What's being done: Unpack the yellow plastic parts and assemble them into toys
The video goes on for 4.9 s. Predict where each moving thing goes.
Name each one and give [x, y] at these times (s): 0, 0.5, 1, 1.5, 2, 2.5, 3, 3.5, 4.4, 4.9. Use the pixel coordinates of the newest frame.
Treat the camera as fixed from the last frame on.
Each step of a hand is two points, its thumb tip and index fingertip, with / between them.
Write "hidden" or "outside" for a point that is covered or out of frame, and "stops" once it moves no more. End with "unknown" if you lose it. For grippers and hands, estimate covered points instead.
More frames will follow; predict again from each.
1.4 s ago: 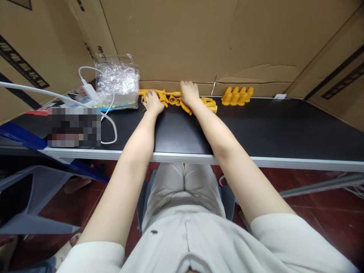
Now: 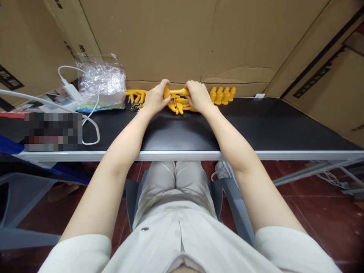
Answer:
yellow T-handle corkscrew: [168, 92] [167, 94] [166, 93] [166, 94] [153, 92] [146, 88] [135, 82] [135, 85] [137, 87] [135, 85]
yellow corkscrew sleeve: [183, 92] [181, 94] [180, 93] [189, 89] [232, 77] [235, 98] [233, 97] stops
left hand: [169, 97]/[170, 85] [166, 100]/[169, 86] [166, 99]/[168, 88] [166, 101]/[167, 93] [155, 97]/[157, 91] [151, 98]/[153, 90] [147, 96]/[146, 86] [147, 99]/[145, 87] [149, 98]/[152, 96] [149, 103]/[148, 95]
right hand: [186, 93]/[184, 90] [182, 97]/[180, 93] [179, 93]/[179, 91] [190, 90]/[187, 86] [225, 81]/[230, 79] [233, 103]/[235, 99] [230, 103]/[232, 102] [229, 104]/[230, 103] unknown

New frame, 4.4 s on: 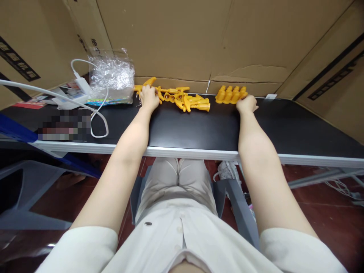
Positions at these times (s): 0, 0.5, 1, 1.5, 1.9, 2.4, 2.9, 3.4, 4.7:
yellow T-handle corkscrew: hidden [187, 99] [187, 99] [190, 97] [183, 90] [180, 93] [177, 92] [176, 92] [159, 89]
yellow corkscrew sleeve: [204, 102] [204, 102] [201, 101] [201, 100] [195, 94] [194, 92] [192, 92] [192, 91] [227, 91]
left hand: [157, 95]/[159, 93] [157, 100]/[156, 91] [158, 98]/[158, 90] [172, 94]/[175, 82] [184, 100]/[189, 88] [181, 98]/[184, 88] [178, 97]/[180, 88] [177, 98]/[179, 89] [162, 92]/[162, 86]

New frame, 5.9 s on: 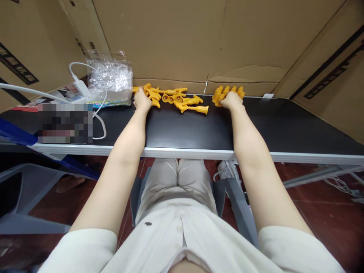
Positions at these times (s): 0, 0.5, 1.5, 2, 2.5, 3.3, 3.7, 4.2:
yellow T-handle corkscrew: hidden hidden [161, 91] [161, 90] [162, 89] [164, 90] [173, 88] [176, 98]
yellow corkscrew sleeve: hidden hidden [173, 91] [174, 92] [176, 94] [181, 92] [190, 95] [190, 97]
yellow corkscrew with sleeve: [192, 108] [192, 108] [192, 108] [197, 109] [201, 112] [196, 113] stops

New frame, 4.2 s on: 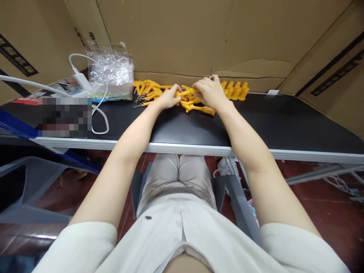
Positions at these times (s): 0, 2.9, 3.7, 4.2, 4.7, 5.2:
yellow T-handle corkscrew: [179, 93] [144, 81] [148, 80] [152, 81] stops
yellow corkscrew sleeve: [193, 92] [234, 95] hidden hidden [232, 97] [232, 97]
left hand: [178, 99]/[181, 93] [157, 94]/[147, 80] [152, 94]/[150, 84] [154, 91]/[154, 84] [164, 96]/[157, 87] [163, 96]/[158, 87]
right hand: [194, 92]/[191, 91] [227, 95]/[231, 95] [207, 91]/[209, 93] [201, 93]/[205, 95] [177, 88]/[178, 85] [169, 95]/[166, 91]

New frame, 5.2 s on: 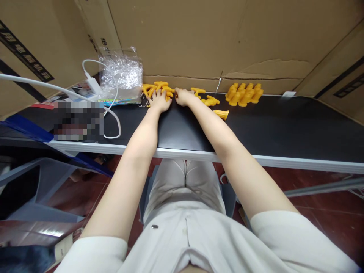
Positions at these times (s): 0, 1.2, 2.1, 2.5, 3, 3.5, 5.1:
yellow T-handle corkscrew: [178, 92] [178, 82] [184, 94] [185, 93] [184, 93] [185, 93] [182, 91]
yellow corkscrew sleeve: [177, 96] [196, 89] [200, 96] [201, 93] [200, 94] [203, 92] [263, 74]
left hand: [171, 100]/[166, 90] [178, 91]/[182, 78] [184, 98]/[186, 89] [185, 99]/[188, 90] [184, 98]/[187, 89] [186, 99]/[186, 92] [183, 97]/[182, 96]
right hand: [177, 98]/[174, 94] [199, 95]/[195, 89] [199, 99]/[199, 95] [201, 95]/[200, 90] [201, 97]/[199, 93] [207, 90]/[200, 88] [254, 78]/[258, 75]

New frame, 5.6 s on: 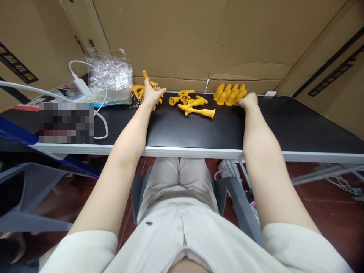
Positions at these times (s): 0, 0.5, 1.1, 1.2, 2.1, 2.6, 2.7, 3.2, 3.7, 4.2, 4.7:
yellow T-handle corkscrew: [154, 86] [138, 81] [141, 89] stops
yellow corkscrew with sleeve: [198, 111] [198, 111] [198, 111] [198, 111] [197, 110] [196, 106] [195, 106] [190, 107] stops
yellow corkscrew with sleeve: [197, 102] [197, 102] [197, 102] [197, 102] [197, 102] [190, 102] [190, 101] [188, 95] [186, 88] [186, 89] [186, 91]
right hand: [237, 101]/[244, 98] [234, 99]/[241, 96] [242, 84]/[245, 80] [238, 82]/[237, 78] [200, 114]/[199, 113] [194, 110]/[198, 109] [193, 109]/[197, 109] [185, 98]/[190, 99] [194, 90]/[191, 86] [192, 85]/[191, 85] [193, 94]/[192, 90]

